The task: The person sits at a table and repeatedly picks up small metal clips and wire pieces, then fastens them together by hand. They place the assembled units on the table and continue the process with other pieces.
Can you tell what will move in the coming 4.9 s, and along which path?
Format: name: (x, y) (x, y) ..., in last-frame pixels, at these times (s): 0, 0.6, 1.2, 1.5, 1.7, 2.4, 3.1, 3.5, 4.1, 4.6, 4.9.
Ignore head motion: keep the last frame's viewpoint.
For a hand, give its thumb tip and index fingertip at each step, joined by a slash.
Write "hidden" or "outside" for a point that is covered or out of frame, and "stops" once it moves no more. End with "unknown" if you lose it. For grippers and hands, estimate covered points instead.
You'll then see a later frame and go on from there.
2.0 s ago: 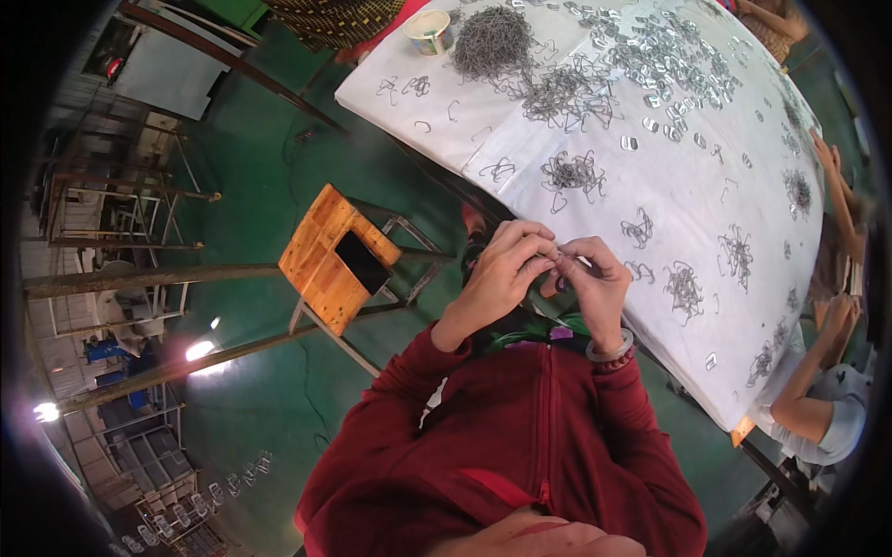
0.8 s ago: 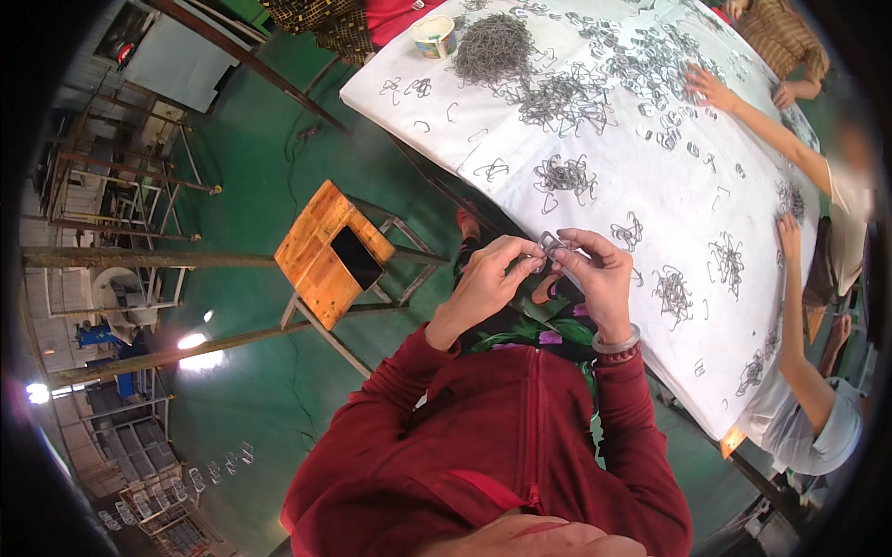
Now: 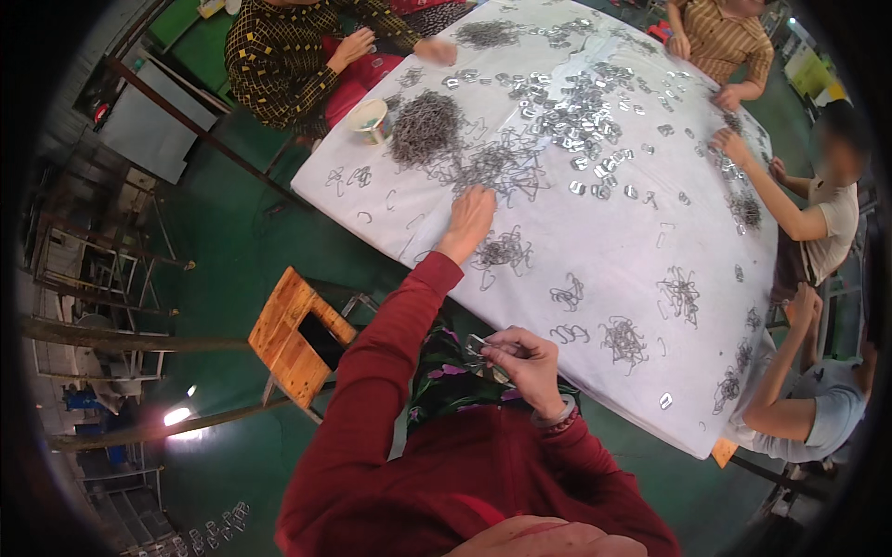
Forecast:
bunch of linked metal clips and wire hooks: (479, 350) (479, 359) (478, 354) (484, 338) (484, 341) (482, 335) (474, 345) (479, 340) (488, 329) (481, 357) (478, 354)
flat silver metal clip: hidden hidden hidden hidden hidden hidden (584, 183) (503, 300) hidden hidden hidden
left hand: (493, 202)/(488, 202) (475, 192)/(480, 183) (464, 273)/(460, 270) (473, 343)/(474, 336) (476, 339)/(477, 330) (471, 331)/(473, 322) (465, 345)/(465, 336) (477, 337)/(476, 329) (466, 268)/(469, 259) (473, 214)/(475, 207) (462, 223)/(465, 209)
right hand: (486, 351)/(487, 341) (489, 362)/(488, 353) (489, 357)/(489, 347) (490, 341)/(491, 332) (492, 341)/(492, 332) (494, 329)/(494, 314) (586, 188)/(584, 183) (515, 301)/(511, 284) (502, 339)/(504, 331) (489, 358)/(487, 349) (488, 362)/(486, 352)

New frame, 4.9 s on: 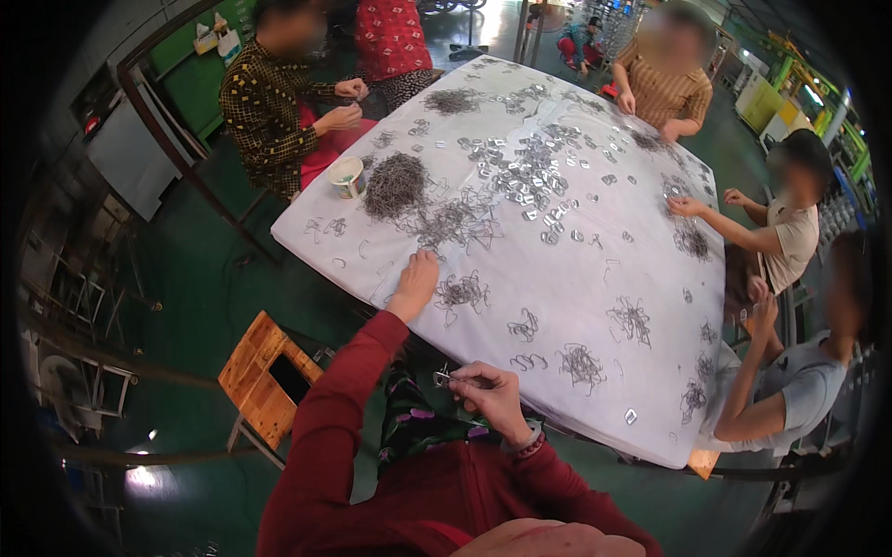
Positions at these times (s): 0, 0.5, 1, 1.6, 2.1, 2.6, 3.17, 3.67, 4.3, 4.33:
flat silver metal clip: hidden hidden hidden hidden hidden (558, 236) (450, 360) hidden hidden hidden
left hand: (425, 274)/(427, 261) (411, 266)/(411, 259) (420, 252)/(419, 250) (443, 366)/(442, 359) (436, 368)/(436, 363) (436, 377)/(436, 372) (445, 377)/(444, 369) (417, 333)/(417, 323) (419, 245)/(415, 248) (418, 243)/(413, 245)
right hand: (454, 385)/(451, 377) (450, 391)/(448, 383) (453, 391)/(451, 380) (459, 374)/(459, 364) (510, 291)/(506, 285) (560, 246)/(557, 239) (462, 362)/(459, 352) (454, 376)/(451, 366) (462, 392)/(457, 383) (461, 392)/(457, 383)

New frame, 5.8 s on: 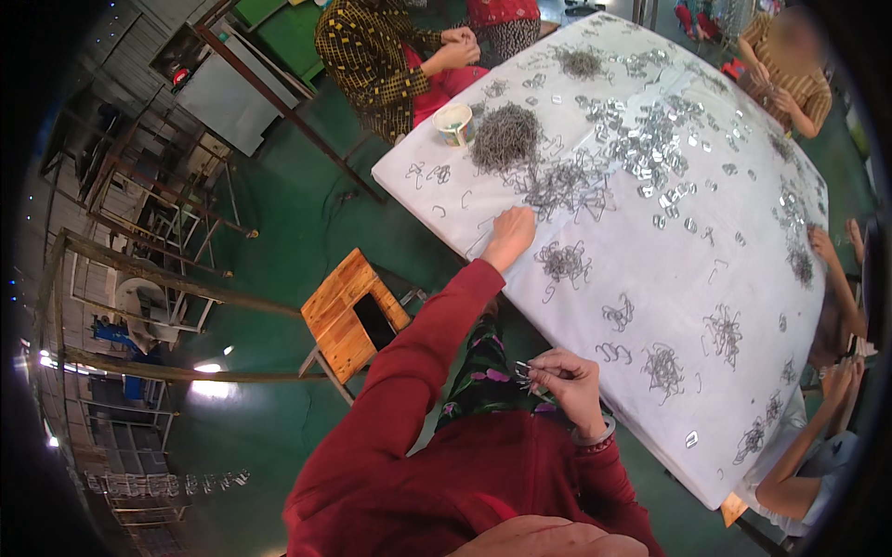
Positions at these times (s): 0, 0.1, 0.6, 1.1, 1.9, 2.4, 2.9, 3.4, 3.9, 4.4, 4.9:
bunch of linked metal clips and wire hooks: (527, 373) (525, 373) (521, 380) (544, 351) (528, 363) (526, 352) (537, 339) (528, 336) (531, 348) (528, 355) (539, 337)
flat silver metal clip: hidden hidden hidden (656, 221) (656, 221) (590, 275) (532, 325) hidden hidden hidden hidden
left hand: (527, 225)/(522, 225) (523, 224)/(517, 222) (525, 196)/(520, 194) (533, 346)/(533, 341) (522, 352)/(527, 350) (518, 349)/(521, 344) (529, 341)/(529, 333) (521, 217)/(521, 214) (533, 202)/(530, 201) (535, 291)/(536, 285) (529, 333)/(530, 325)
right hand: (532, 375)/(530, 365) (532, 376)/(530, 367) (531, 380)/(529, 372) (544, 354)/(545, 346) (670, 219)/(666, 218) (597, 279)/(602, 275) (549, 336)/(549, 328) (541, 348)/(540, 337) (543, 352)/(543, 341) (543, 357)/(544, 348) (549, 338)/(549, 333)

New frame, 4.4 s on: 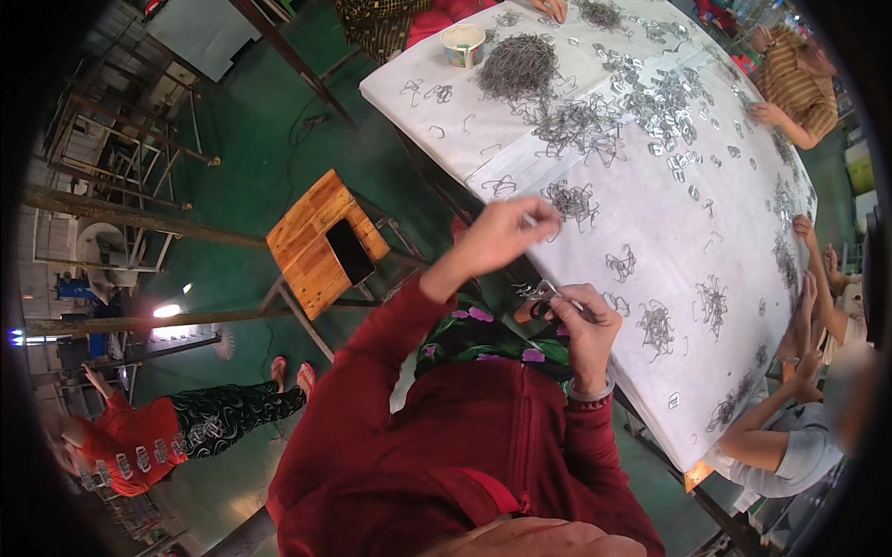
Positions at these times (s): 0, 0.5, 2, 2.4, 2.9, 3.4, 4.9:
bunch of linked metal clips and wire hooks: (538, 297) (557, 279) (531, 317) (517, 305) (518, 316) (523, 310) (529, 315)
left hand: (552, 228)/(551, 222) (548, 273)/(550, 265) (525, 321)/(525, 314) (518, 309)/(514, 302) (517, 318)/(517, 313) (517, 311)/(518, 306) (523, 314)/(525, 307)
right hand: (554, 301)/(557, 291) (566, 281)/(567, 275) (573, 157)/(578, 150) (588, 124)/(595, 122) (622, 142)/(616, 135) (734, 239)/(730, 226) (689, 187)/(693, 172)

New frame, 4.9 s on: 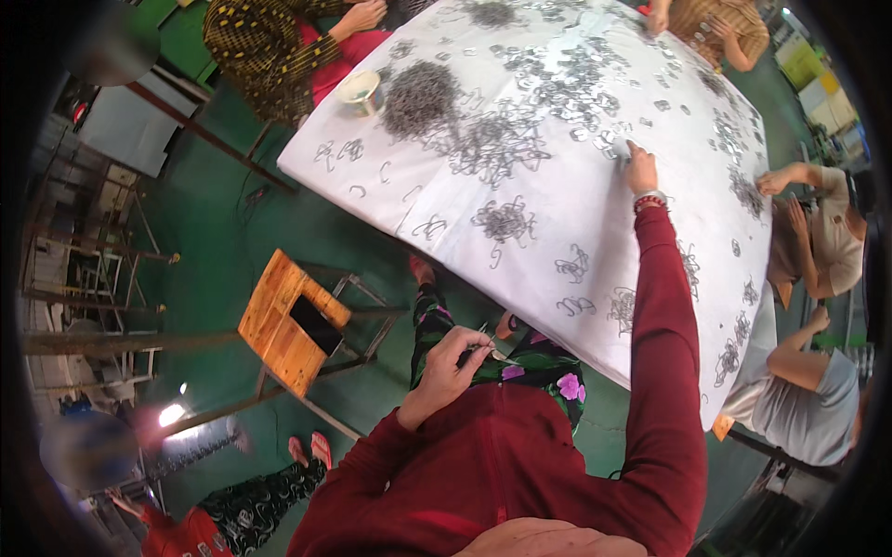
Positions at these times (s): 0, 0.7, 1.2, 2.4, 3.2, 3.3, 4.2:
bunch of linked metal clips and wire hooks: (491, 348) (513, 320) (505, 317) (507, 322) (510, 319) (498, 319) (496, 333)
flat silver metal clip: (624, 148) (512, 308) hidden hidden hidden hidden hidden
left hand: (485, 349)/(484, 341) (500, 329)/(500, 321) (487, 309)/(482, 285) (496, 327)/(493, 318) (492, 318)/(492, 309) (486, 314)/(486, 307) (492, 330)/(489, 326)
right hand: (626, 159)/(626, 143) (524, 315)/(520, 303) (519, 318)/(518, 310) (513, 322)/(514, 313) (533, 302)/(528, 291) (585, 239)/(574, 231) (598, 182)/(602, 183)

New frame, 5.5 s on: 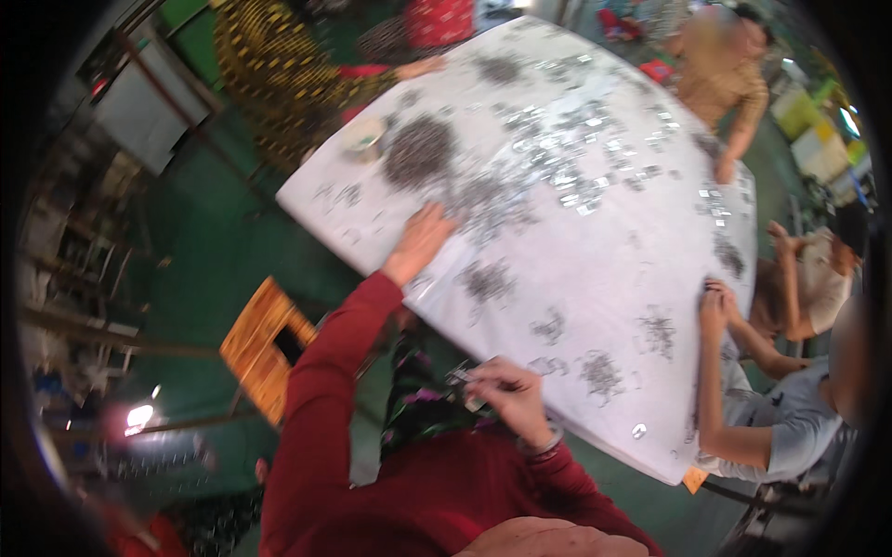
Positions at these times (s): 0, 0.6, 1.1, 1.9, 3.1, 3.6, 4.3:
bunch of linked metal clips and wire hooks: (461, 379) (470, 372) (472, 368) (465, 358) (460, 388) (448, 409) (455, 385)
handful of flat silver clips: hidden hidden hidden hidden (589, 256) (588, 273) (587, 278)
left hand: (449, 231)/(452, 227) (450, 321)/(452, 316) (466, 367)/(461, 359) (458, 356)/(455, 349) (454, 388)/(450, 384) (443, 401)/(442, 400) (458, 386)/(460, 378)
right hand: (472, 387)/(469, 376) (476, 377)/(475, 364) (476, 375)/(477, 367) (470, 366)/(468, 357) (578, 268)/(578, 250) (597, 288)/(600, 280) (616, 263)/(616, 258)

